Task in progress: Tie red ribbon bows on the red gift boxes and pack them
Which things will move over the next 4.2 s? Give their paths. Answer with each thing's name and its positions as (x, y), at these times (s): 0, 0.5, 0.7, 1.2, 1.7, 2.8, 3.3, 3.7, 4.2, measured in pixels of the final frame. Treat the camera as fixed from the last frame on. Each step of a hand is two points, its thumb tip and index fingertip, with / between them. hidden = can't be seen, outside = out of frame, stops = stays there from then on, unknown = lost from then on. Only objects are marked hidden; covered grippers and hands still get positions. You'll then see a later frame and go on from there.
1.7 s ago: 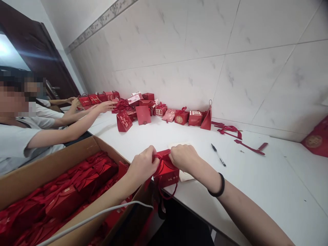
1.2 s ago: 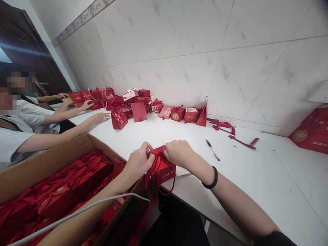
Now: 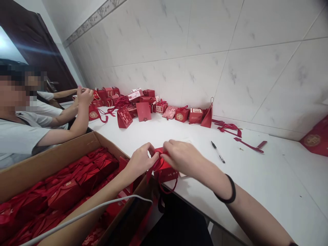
left hand: (156, 153)/(154, 154) (153, 154)/(153, 154) (153, 155)/(153, 153) (153, 151)/(154, 151) (155, 153)/(152, 149) (154, 152)/(151, 151) (153, 149)/(152, 149) (151, 151)/(152, 151) (149, 151)/(152, 151)
right hand: (164, 157)/(166, 153) (172, 148)/(173, 150) (173, 149)/(174, 151) (173, 147)/(175, 151) (170, 152)/(175, 153) (167, 151)/(173, 154) (168, 155)/(172, 150) (169, 147)/(169, 147) (169, 148)/(173, 152)

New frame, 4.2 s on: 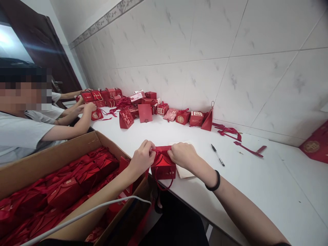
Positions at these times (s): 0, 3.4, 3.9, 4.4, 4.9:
red gift box with ribbon bow and cord handle: (163, 164) outside hidden hidden hidden
pen with black cap: (218, 155) hidden (209, 149) (220, 149) (224, 144)
lined paper notebook: (186, 169) (186, 169) (186, 169) (186, 169) (188, 162)
left hand: (150, 152)/(154, 152) outside/(9, 195) unknown

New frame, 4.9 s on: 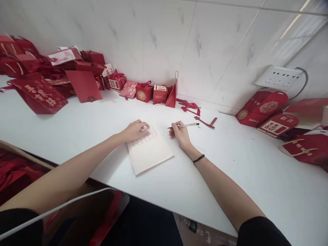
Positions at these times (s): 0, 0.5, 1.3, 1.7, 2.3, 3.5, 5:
pen with black cap: (184, 126) (171, 136) (170, 137) (170, 135) (177, 132) (176, 136) (125, 139)
triangular red floral gift box: (40, 94) (40, 94) (40, 94) (40, 94) (40, 94) (36, 98) (108, 142)
lined paper notebook: (148, 150) (152, 159) (155, 161) (155, 159) (156, 160) (152, 153) (152, 153)
left hand: (149, 133)/(149, 128) (150, 137)/(150, 132) (150, 138)/(150, 132) (150, 138)/(150, 132) (149, 139)/(150, 133) (39, 101)/(29, 91) (97, 126)/(97, 122)
right hand: (171, 123)/(174, 127) (153, 135)/(159, 140) (156, 139)/(162, 143) (157, 140)/(163, 143) (162, 131)/(168, 137) (162, 128)/(163, 137) (110, 123)/(109, 126)

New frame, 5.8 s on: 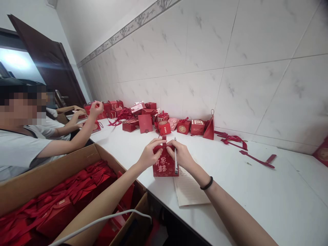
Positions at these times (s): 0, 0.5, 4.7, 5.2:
pen with black cap: (176, 159) (176, 156) (194, 166) (192, 163)
triangular red floral gift box: (165, 161) (165, 160) hidden outside
right hand: (169, 147)/(166, 148) (168, 147)/(166, 148) (189, 158)/(189, 159) (190, 156)/(188, 157)

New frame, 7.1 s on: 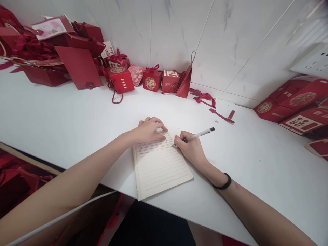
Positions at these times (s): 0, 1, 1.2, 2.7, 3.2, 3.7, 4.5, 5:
pen with black cap: (195, 137) (194, 137) (194, 137) hidden (196, 135) (195, 135) (203, 141) (143, 155)
red gift box with gold emblem and bow: (121, 80) (121, 80) (121, 80) (116, 80) (135, 86) (146, 88) (103, 167) (97, 179)
left hand: (166, 138)/(167, 133) (165, 139)/(166, 133) (164, 138)/(166, 133) (117, 75)/(114, 81) (128, 93)/(122, 86) (144, 97)/(128, 79) (95, 163)/(83, 125) (59, 161)/(72, 155)

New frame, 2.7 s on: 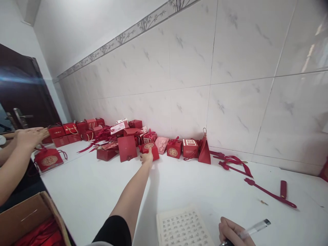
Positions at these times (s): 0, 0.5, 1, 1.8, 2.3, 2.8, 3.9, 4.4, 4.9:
pen with black cap: hidden (243, 233) (240, 233) outside outside outside outside outside outside
red gift box with gold emblem and bow: (150, 151) (164, 157) (174, 160) outside outside hidden outside outside outside
left hand: (151, 147)/(149, 151) (159, 163)/(154, 157) (172, 168)/(159, 152) outside/(128, 210) outside outside outside outside outside

